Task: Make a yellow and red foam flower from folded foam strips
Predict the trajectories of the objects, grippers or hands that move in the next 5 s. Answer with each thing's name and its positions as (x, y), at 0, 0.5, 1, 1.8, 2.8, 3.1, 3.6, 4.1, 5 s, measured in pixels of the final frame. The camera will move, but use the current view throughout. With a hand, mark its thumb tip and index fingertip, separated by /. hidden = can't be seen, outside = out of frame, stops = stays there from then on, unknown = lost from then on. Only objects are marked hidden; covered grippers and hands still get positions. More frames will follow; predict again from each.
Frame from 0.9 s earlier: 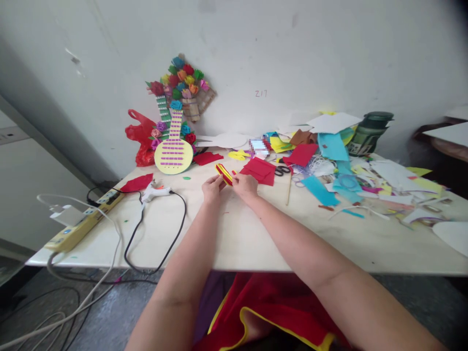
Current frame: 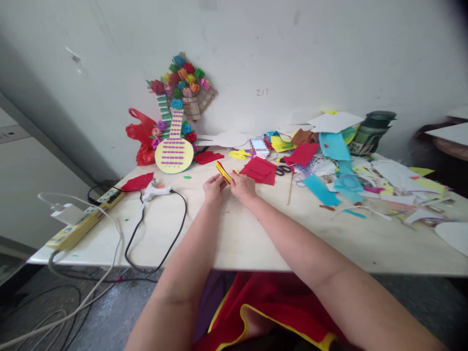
right hand: (233, 180)/(229, 177) (233, 180)/(228, 176) (232, 181)/(227, 177) (235, 174)/(233, 179) (229, 177)/(230, 184) (249, 165)/(245, 171) (238, 176)/(244, 177) (238, 177)/(238, 180) (232, 181)/(233, 186)

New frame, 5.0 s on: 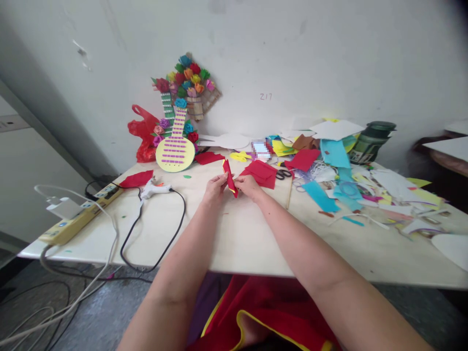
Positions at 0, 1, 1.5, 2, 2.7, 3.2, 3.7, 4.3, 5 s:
folded red and yellow foam strips: (230, 179) (229, 174) (228, 172) (228, 172) (224, 172) (233, 178) (231, 174) (229, 171) (237, 185)
left hand: (229, 175)/(227, 178) (231, 174)/(229, 177) (231, 175)/(227, 178) (231, 175)/(228, 178) (228, 173)/(225, 179) (232, 176)/(232, 178) (231, 173)/(231, 178) (231, 173)/(233, 173) (240, 181)/(240, 184)
right hand: (231, 183)/(232, 187) (236, 177)/(235, 181) (234, 178)/(234, 181) (233, 179)/(233, 182) (229, 182)/(227, 181) (233, 172)/(234, 182) (230, 173)/(231, 182) (230, 174)/(234, 175) (236, 172)/(241, 178)

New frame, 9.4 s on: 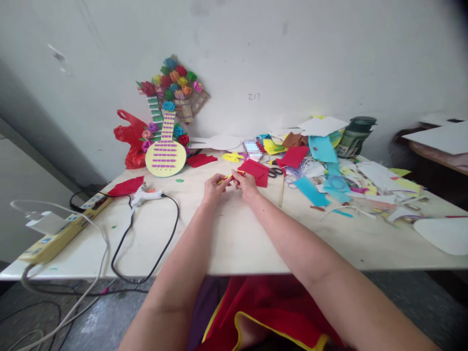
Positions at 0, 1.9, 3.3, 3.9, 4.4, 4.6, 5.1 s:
folded red and yellow foam strips: (229, 179) (240, 174) (242, 174) (243, 173) (243, 174) stops
left hand: (232, 177)/(228, 181) (244, 175)/(243, 181) (241, 172)/(243, 172) (243, 173)/(244, 173) (243, 174)/(245, 173) (243, 174)/(245, 172) (246, 175)/(249, 174)
right hand: (232, 169)/(236, 179) (296, 172)/(297, 174) (246, 181)/(240, 181) (301, 173)/(304, 172) (297, 170)/(297, 171) (292, 164)/(292, 167) (258, 187)/(258, 188)

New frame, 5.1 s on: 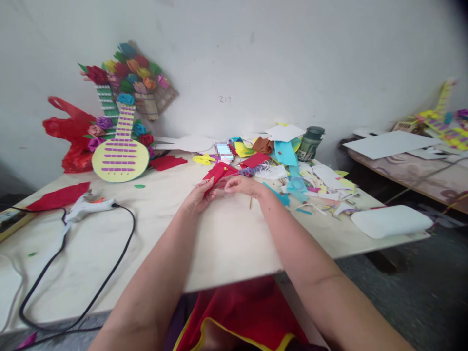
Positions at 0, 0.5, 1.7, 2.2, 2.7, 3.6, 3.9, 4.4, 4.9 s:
folded red and yellow foam strips: (214, 181) (215, 180) (210, 177) (183, 167) (146, 171) (189, 171) (185, 168) (189, 171) (214, 177)
left hand: (214, 180)/(218, 178) (216, 181)/(216, 181) (211, 177)/(208, 181) (180, 171)/(182, 174) (144, 177)/(151, 182) (186, 174)/(187, 176) (182, 170)/(183, 175) (188, 172)/(183, 177) (218, 178)/(214, 181)
right hand: (226, 192)/(226, 193) (221, 200)/(220, 201) (241, 176)/(239, 172) (254, 172)/(251, 171) (269, 172)/(271, 167) (233, 177)/(226, 166) (225, 182)/(223, 183) (225, 178)/(222, 181) (225, 177)/(222, 180)

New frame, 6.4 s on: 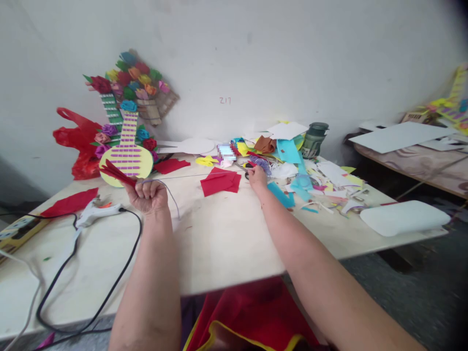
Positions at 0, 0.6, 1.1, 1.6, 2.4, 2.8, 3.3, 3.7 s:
folded red and yellow foam strips: (123, 176) (181, 169) (193, 175) stops
purple yarn: (262, 167) (262, 165) (255, 166) (253, 168) (252, 167) (251, 168) (252, 167) (253, 163)
left hand: (119, 179)/(138, 192) (179, 172)/(180, 180) (190, 174)/(192, 180) (190, 175)/(191, 181) (192, 176)/(192, 179) (192, 175)/(194, 179) (195, 177)/(197, 178) (192, 178)/(192, 179)
right hand: (250, 170)/(250, 170) (248, 171)/(246, 165) (228, 179)/(228, 179) (227, 187)/(229, 188) (215, 170)/(213, 172) (206, 179)/(199, 176) (211, 177)/(213, 179) (245, 166)/(241, 166)

